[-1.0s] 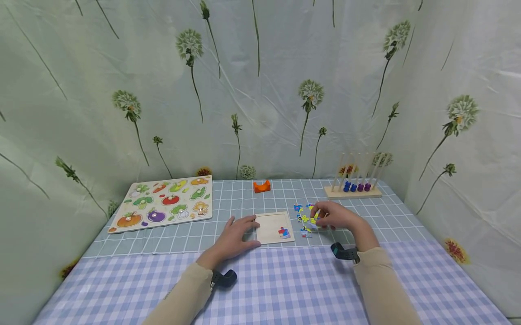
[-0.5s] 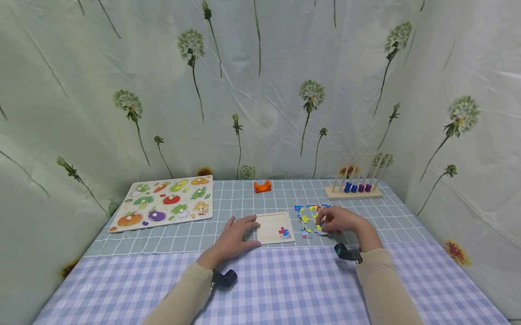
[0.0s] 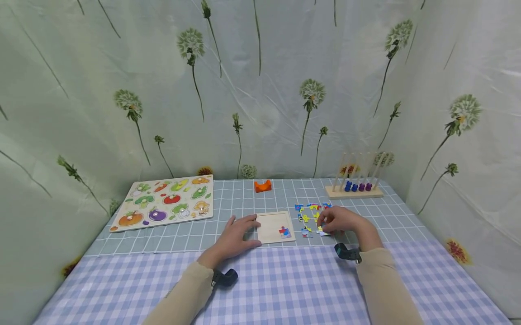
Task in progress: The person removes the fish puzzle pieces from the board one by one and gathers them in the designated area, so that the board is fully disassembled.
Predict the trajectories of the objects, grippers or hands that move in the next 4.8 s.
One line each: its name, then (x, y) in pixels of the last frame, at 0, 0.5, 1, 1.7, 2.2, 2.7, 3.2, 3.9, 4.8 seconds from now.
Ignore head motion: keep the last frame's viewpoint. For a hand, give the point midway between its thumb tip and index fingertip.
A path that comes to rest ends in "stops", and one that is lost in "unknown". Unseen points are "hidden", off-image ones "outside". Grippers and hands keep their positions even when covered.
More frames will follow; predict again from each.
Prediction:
red and blue puzzle piece: (285, 231) (285, 231) (285, 231) (285, 231) (285, 231) (285, 231) (285, 231) (286, 229) (299, 221)
right hand: (320, 231) (320, 229) (318, 229) (308, 222) (289, 228) (280, 235) (280, 236) (281, 234) (295, 223)

